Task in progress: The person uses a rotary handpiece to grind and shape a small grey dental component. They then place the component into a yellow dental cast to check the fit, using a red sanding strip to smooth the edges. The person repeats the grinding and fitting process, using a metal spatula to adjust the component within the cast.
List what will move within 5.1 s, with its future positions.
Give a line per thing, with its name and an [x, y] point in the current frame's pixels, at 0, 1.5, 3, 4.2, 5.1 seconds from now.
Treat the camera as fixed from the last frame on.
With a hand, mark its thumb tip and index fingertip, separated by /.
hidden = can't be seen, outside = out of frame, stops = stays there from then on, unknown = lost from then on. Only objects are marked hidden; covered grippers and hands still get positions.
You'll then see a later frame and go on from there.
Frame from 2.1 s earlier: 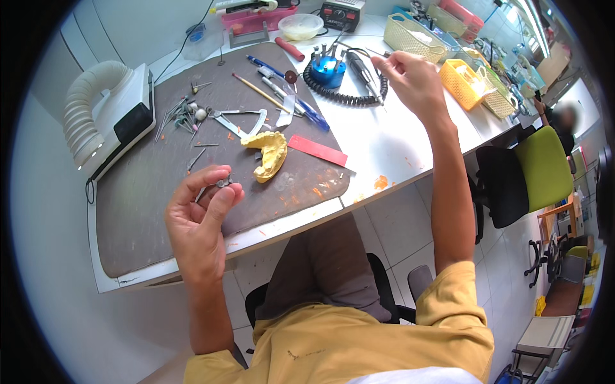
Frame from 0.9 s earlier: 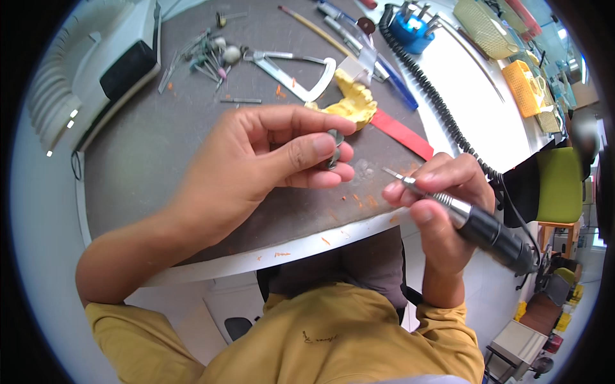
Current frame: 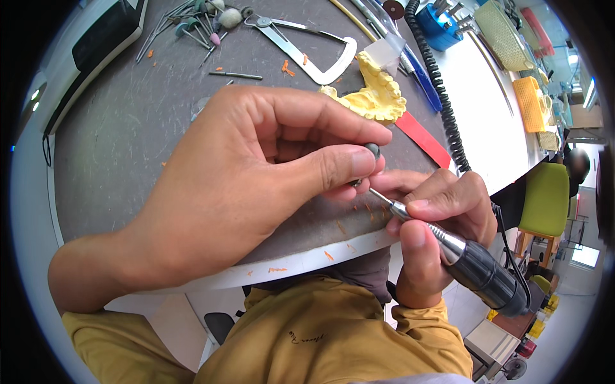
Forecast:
black and silver rotary handpiece: [466, 261] [456, 261] [461, 244] [460, 248] [458, 248]
small grey dental bridge: [368, 161] [363, 170] stops
left hand: [373, 157]/[376, 140] [367, 165]/[372, 146] [368, 169]/[370, 152] [368, 173]/[374, 156] [369, 174]/[373, 157]
right hand: [407, 233]/[425, 203] [393, 223]/[416, 202] [393, 212]/[405, 195] stops

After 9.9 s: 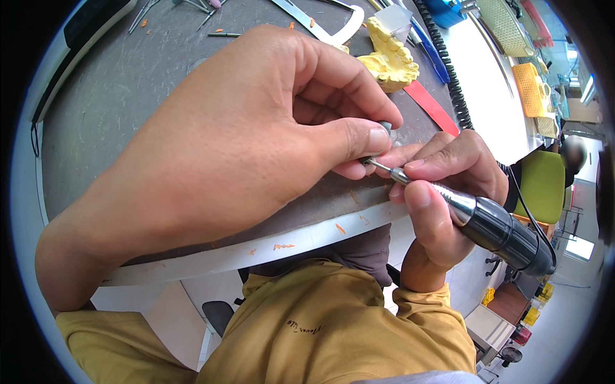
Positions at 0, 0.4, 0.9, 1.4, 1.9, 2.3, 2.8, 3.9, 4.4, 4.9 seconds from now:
black and silver rotary handpiece: [477, 216] [480, 219] [481, 223] [469, 229] [467, 241] [463, 238] [464, 237] [496, 222] [517, 243] [505, 240]
left hand: [392, 140]/[393, 127] [392, 141]/[394, 128] [393, 139]/[393, 127] [390, 140]/[391, 124] [390, 145]/[389, 121] [385, 143]/[384, 122] [377, 143]/[377, 122] [368, 163]/[372, 136] [373, 148]/[373, 134] [370, 159]/[375, 138]
right hand: [411, 180]/[421, 163] [422, 184]/[426, 166] [420, 188]/[426, 169] [407, 193]/[419, 173] [392, 193]/[408, 183] [382, 198]/[405, 183] [382, 195]/[406, 182] [391, 158]/[428, 141] [430, 187]/[451, 165] [408, 188]/[437, 177]

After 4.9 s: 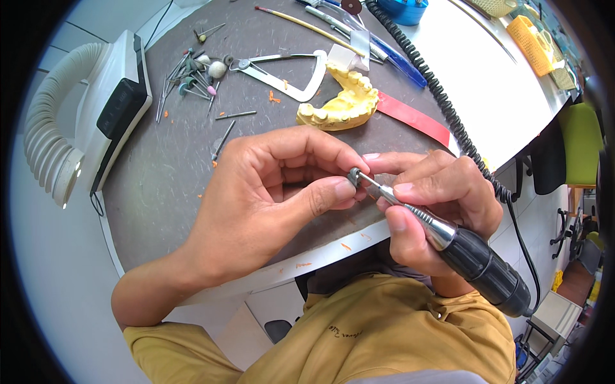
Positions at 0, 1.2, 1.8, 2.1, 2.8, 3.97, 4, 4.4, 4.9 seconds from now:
black and silver rotary handpiece: [454, 244] [463, 235] [537, 90] [482, 48] [456, 27] stops
small grey dental bridge: [354, 178] [357, 179] [326, 171] [287, 102] hidden [341, 110] [340, 110] [341, 110] [345, 113]
left hand: [348, 188]/[353, 168] [350, 195]/[352, 173] [302, 168]/[319, 157] [279, 116]/[284, 100] [295, 122]/[287, 80] [297, 129]/[306, 102] [297, 129]/[307, 102] [299, 128]/[308, 101] [304, 140]/[315, 93]
right hand: [390, 203]/[407, 190] [402, 201]/[414, 185] [522, 91]/[509, 78] [484, 61]/[486, 39] [330, 113]/[308, 97] [358, 122]/[352, 99] [356, 122]/[352, 101] [350, 118]/[357, 105] [371, 126]/[355, 67]

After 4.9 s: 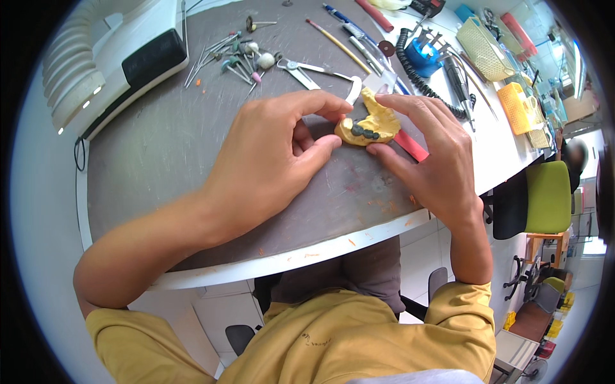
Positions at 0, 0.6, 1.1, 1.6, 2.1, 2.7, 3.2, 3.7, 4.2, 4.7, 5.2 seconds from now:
small grey dental bridge: [364, 132] [371, 146] [365, 153] [362, 154] [366, 157] [369, 161] [374, 158] [367, 156] stops
yellow dental cast: [375, 123] [376, 152] [374, 156] [373, 157] [375, 162] [373, 168] [379, 157] stops
left hand: [329, 144]/[350, 108] [354, 191]/[375, 117] [347, 195]/[376, 130] [346, 192]/[375, 133] [352, 201]/[378, 145] [365, 223]/[378, 143] [373, 204]/[373, 143] [357, 164]/[357, 150] stops
right hand: [380, 147]/[385, 98] [389, 166]/[404, 113] [389, 169]/[402, 118] [385, 171]/[401, 117] [390, 171]/[394, 124] [393, 165]/[387, 123] [382, 178]/[392, 109] [349, 205]/[394, 115] [340, 210]/[393, 117] [342, 206]/[393, 117] [344, 204]/[396, 117]

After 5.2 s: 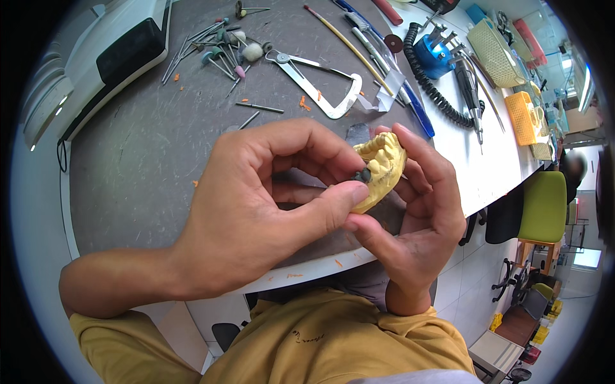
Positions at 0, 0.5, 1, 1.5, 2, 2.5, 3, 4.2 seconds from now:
small grey dental bridge: [361, 177] [352, 169] [348, 167] [342, 168] [352, 155] [354, 157] stops
yellow dental cast: [377, 171] [372, 141] [383, 166] [377, 172] [377, 185] [377, 189] [376, 192] [372, 198]
left hand: [356, 191]/[356, 166] [344, 174]/[344, 136] [348, 183]/[351, 114] [345, 178]/[344, 116] [353, 159]/[361, 110] [356, 165]/[370, 117] [357, 171]/[367, 118] [352, 172]/[369, 123]
right hand: [335, 225]/[402, 129] [376, 207]/[422, 138] [371, 222]/[416, 146] [355, 227]/[410, 155] [336, 243]/[405, 166] [333, 251]/[397, 182] [330, 257]/[394, 186] [328, 254]/[389, 188]

